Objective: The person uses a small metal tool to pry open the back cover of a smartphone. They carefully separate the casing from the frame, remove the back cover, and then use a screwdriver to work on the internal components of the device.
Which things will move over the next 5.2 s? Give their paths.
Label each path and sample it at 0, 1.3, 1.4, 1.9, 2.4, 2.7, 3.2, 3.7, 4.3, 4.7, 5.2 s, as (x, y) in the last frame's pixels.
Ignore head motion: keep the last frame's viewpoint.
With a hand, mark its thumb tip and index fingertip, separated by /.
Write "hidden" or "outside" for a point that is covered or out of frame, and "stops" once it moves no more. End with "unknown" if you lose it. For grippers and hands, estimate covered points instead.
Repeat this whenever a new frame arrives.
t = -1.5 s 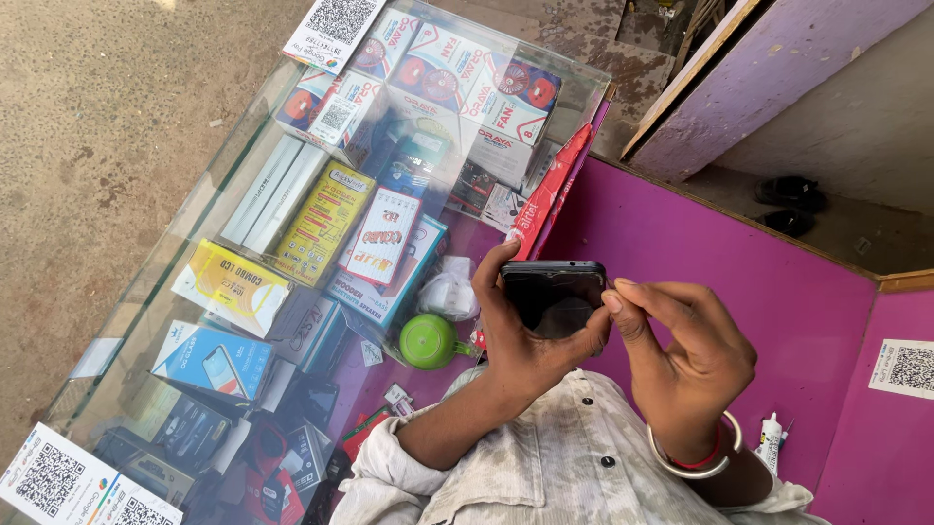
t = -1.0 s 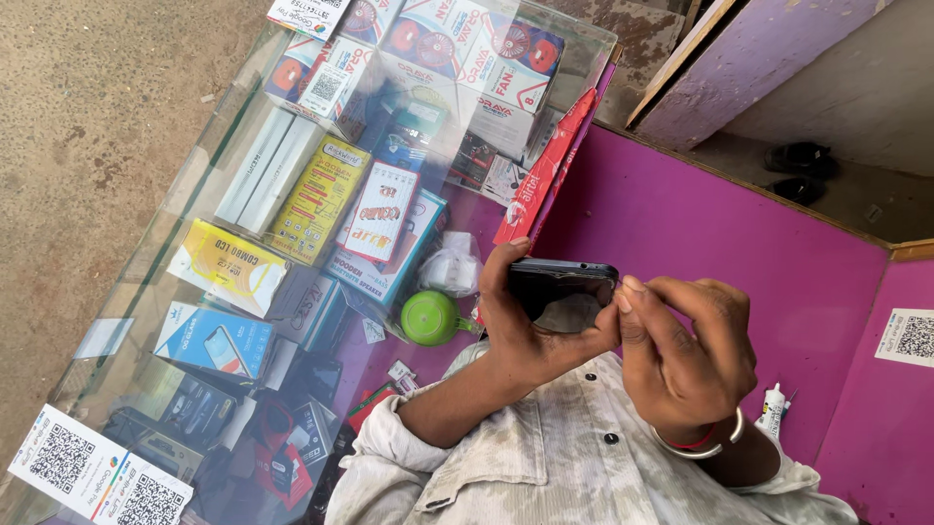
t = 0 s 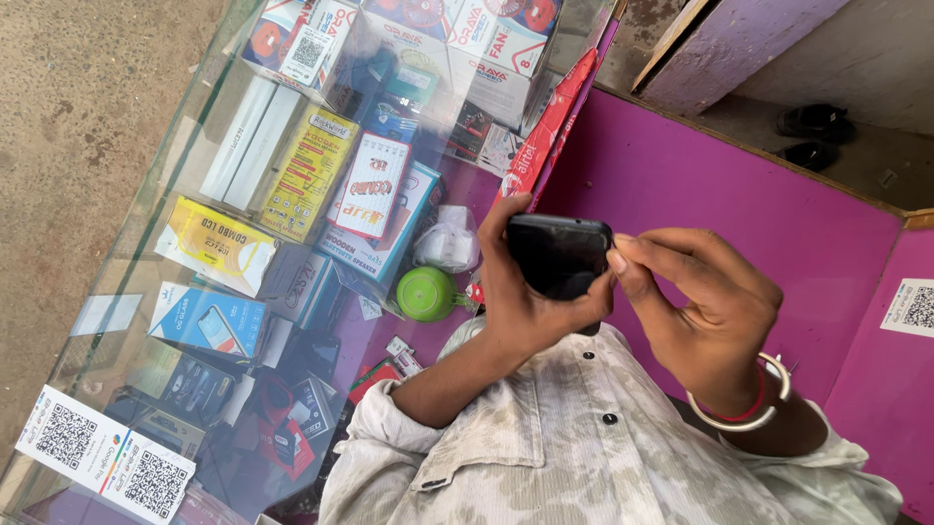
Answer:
black smartphone body: (559, 258) (530, 214) (527, 213) (587, 212) (663, 331) (690, 334) (674, 368) (654, 392) (636, 385) (632, 325) (642, 317)
phone display panel with beige backing: (558, 264) (521, 216) (519, 214) hidden hidden hidden hidden hidden hidden hidden hidden
small metal pry tool: (613, 239) hidden hidden (599, 225) stops
left hand: (609, 276)/(520, 197) (513, 177)/(495, 153) (512, 177)/(493, 155) (482, 207)/(533, 185) (631, 330)/(654, 294) (630, 359)/(648, 318) (615, 401)/(630, 358) (586, 410)/(604, 373) (583, 401)/(588, 367) (585, 354)/(596, 302) (583, 332)/(601, 299)
right hand: (617, 258)/(625, 238) (590, 276)/(591, 271) (594, 272)/(596, 264) (641, 235)/(652, 223) (720, 324)/(735, 263) (722, 353)/(743, 280) (708, 388)/(733, 313) (678, 419)/(703, 341) (644, 423)/(669, 340) (666, 375)/(684, 323) (668, 368)/(692, 321)

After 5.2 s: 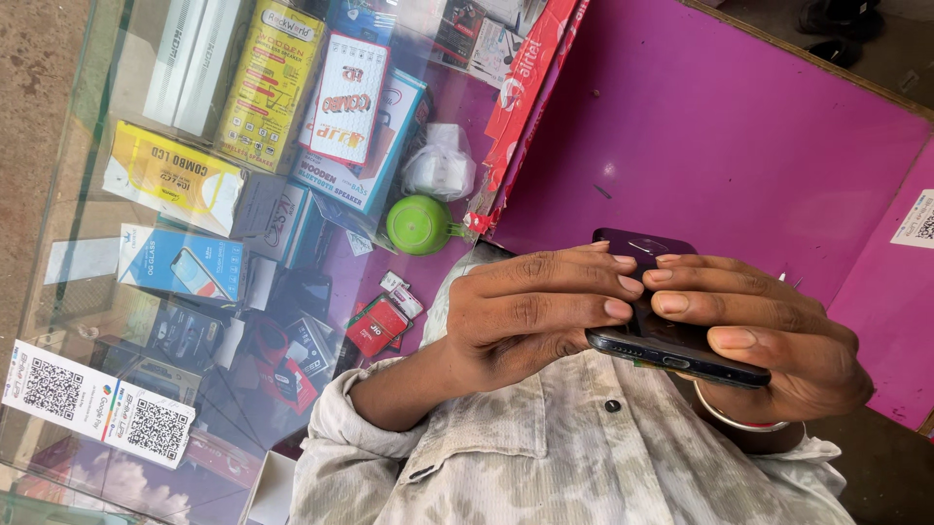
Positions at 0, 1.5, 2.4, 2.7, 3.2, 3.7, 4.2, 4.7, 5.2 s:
black smartphone body: (664, 321) (568, 181) (557, 197) (556, 205) (526, 184) (487, 175) (500, 178) (557, 205) (590, 265)
phone display panel with beige backing: hidden (560, 182) (652, 187) (666, 192) (751, 168) (668, 209) (654, 214) (659, 228) (659, 228)
orange flex cable: hidden hidden (554, 123) (551, 125) (482, 111) (437, 94) (463, 86) (542, 116) (631, 153)
left hand: (594, 343)/(618, 306) (608, 223)/(513, 108) (556, 210)/(555, 148) (539, 202)/(552, 154) (511, 189)/(549, 130) (421, 182)/(510, 118) (390, 180)/(521, 125) (428, 194)/(584, 157) (508, 282)/(613, 186)
right hand: (690, 369)/(725, 325) (625, 302)/(635, 233) (633, 242)/(630, 241) (662, 245)/(657, 232) (714, 221)/(705, 197) (660, 218)/(661, 212) (676, 200)/(682, 208) (695, 178)/(697, 168) (598, 260)/(648, 199)

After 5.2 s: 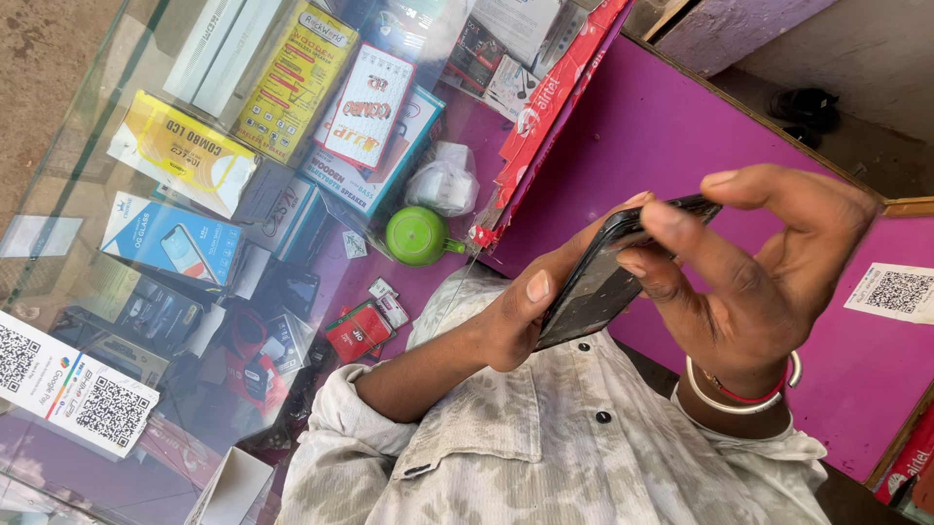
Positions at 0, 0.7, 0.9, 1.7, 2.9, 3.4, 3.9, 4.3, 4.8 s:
black smartphone body: (610, 270) (603, 274) (605, 274) (572, 282) (545, 293) (541, 253) (544, 245) (552, 242) (564, 230)
orange flex cable: (652, 176) (771, 243) (767, 251) (580, 240) (553, 237) (536, 186) (542, 183) (557, 212) (559, 230)
small metal pry tool: hidden hidden hidden hidden hidden hidden hidden (651, 218) (625, 210)
left hand: (539, 271)/(633, 207) (510, 251)/(630, 217) (512, 252)/(633, 218) (592, 283)/(547, 165) (562, 253)/(567, 232) (546, 206)/(555, 185) (551, 197)/(555, 184) (579, 223)/(570, 206) (586, 238)/(581, 215)
right hand: (618, 267)/(673, 212) (731, 232)/(809, 197) (723, 234)/(802, 205) (686, 193)/(692, 184) (578, 233)/(591, 224) (570, 299)/(566, 271) (573, 294)/(574, 287) (659, 231)/(668, 210) (641, 220)/(647, 204)

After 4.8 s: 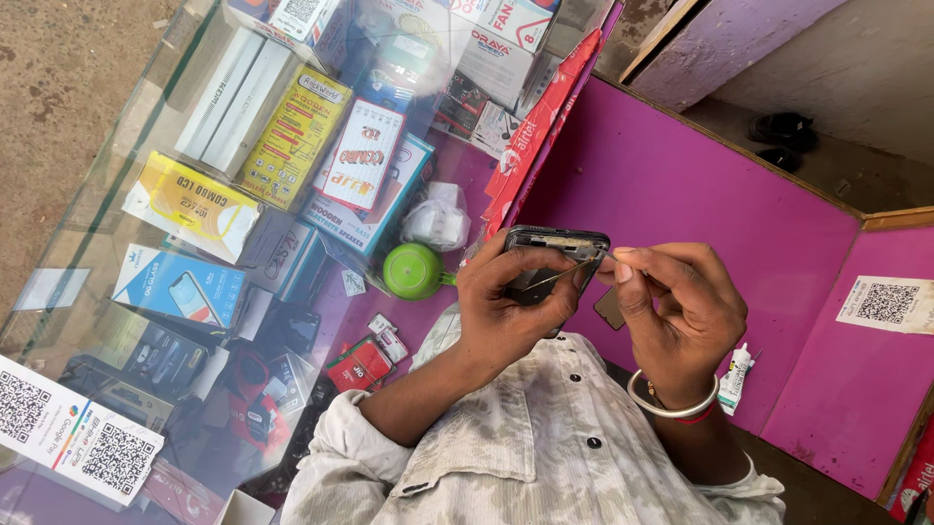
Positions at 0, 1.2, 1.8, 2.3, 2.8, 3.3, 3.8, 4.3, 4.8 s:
black smartphone body: (552, 274) (545, 284) (542, 280) (554, 288) (554, 288) (535, 294) (531, 275) (537, 263) (532, 277)
orange flex cable: (547, 274) (541, 275) (539, 270) (559, 271) (662, 239) (700, 215) stops
small metal pry tool: (607, 255) (587, 270) hidden hidden hidden hidden (633, 295) (569, 287) (564, 288)
left hand: (572, 280)/(566, 260) (560, 278)/(551, 263) (559, 280)/(547, 270) (574, 281)/(569, 269) (571, 286)/(563, 263) (540, 248)/(528, 190) (523, 225)/(535, 187) (570, 241)/(514, 175) (561, 267)/(514, 200)
right hand: (622, 264)/(626, 250) (601, 277)/(605, 263) (595, 294)/(596, 283) (606, 294)/(598, 281) (686, 255)/(689, 246) (643, 292)/(642, 289) (635, 301)/(638, 296) (589, 304)/(584, 282) (567, 307)/(557, 292)

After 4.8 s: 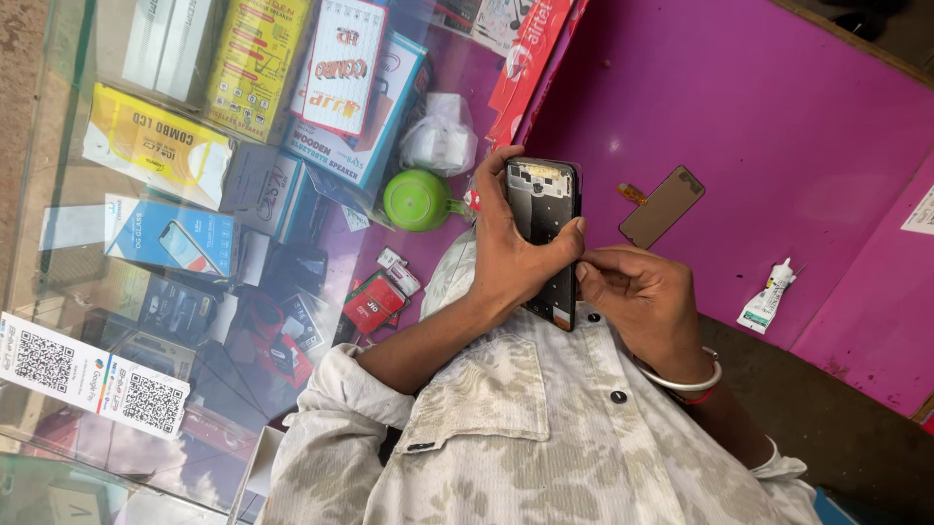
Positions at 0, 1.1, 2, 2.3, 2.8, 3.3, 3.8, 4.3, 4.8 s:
black smartphone body: (544, 242) (614, 208) (751, 225) (720, 220) (712, 223) (676, 221) (687, 237) (854, 310) (915, 377)
small metal pry tool: (581, 257) hidden hidden hidden hidden (766, 189) (844, 212) stops
glossy dark Vivo back cover: hidden hidden (777, 211) (753, 204) (733, 201) (683, 218) (695, 229) (891, 300) outside
left hand: (578, 229)/(519, 151) (660, 192)/(611, 137) (774, 200)/(730, 146) (723, 191)/(682, 164) (706, 201)/(674, 170) (654, 198)/(642, 165) (655, 208)/(656, 175) (897, 343)/(865, 250) (897, 407)/(914, 316)
right hand: (584, 274)/(574, 256) (643, 224)/(631, 225) (792, 250)/(740, 228) (768, 228)/(730, 226) (742, 226)/(717, 212) (736, 212)/(734, 196) (765, 237)/(760, 201) (871, 350)/(907, 261) outside

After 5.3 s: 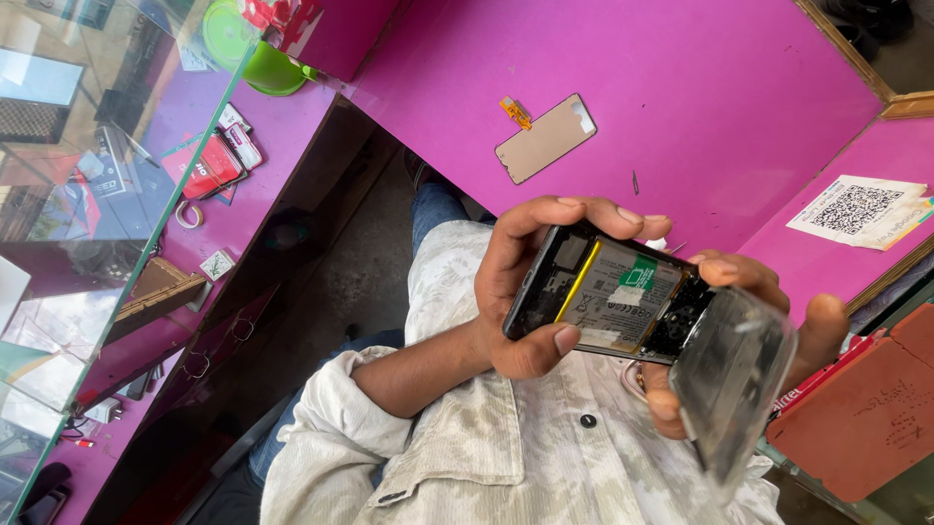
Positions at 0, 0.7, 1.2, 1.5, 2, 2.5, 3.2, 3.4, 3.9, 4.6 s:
black smartphone body: (613, 295) (619, 277) (614, 263) (617, 255) (601, 259) (594, 260) (607, 259) (614, 256) (633, 225) (640, 259)
glossy dark Vivo back cover: (733, 382) (696, 275) (688, 265) (688, 255) (652, 254) (641, 251) (628, 251) (636, 248) (693, 227) (707, 267)
left hand: (580, 328)/(577, 210) (573, 342)/(572, 172) (570, 321)/(556, 165) (570, 323)/(589, 266) (556, 319)/(552, 272) (556, 319)/(535, 285) (533, 286)/(534, 260) (544, 291)/(539, 259) (400, 235)/(413, 225) (590, 365)/(557, 153)
right hand: (648, 390)/(836, 312) (658, 349)/(841, 245) (647, 336)/(843, 236) (658, 326)/(868, 228) (619, 313)/(800, 211) (615, 311)/(777, 203) (602, 308)/(763, 199) (610, 303)/(791, 200) (651, 292)/(853, 192) (679, 344)/(864, 231)

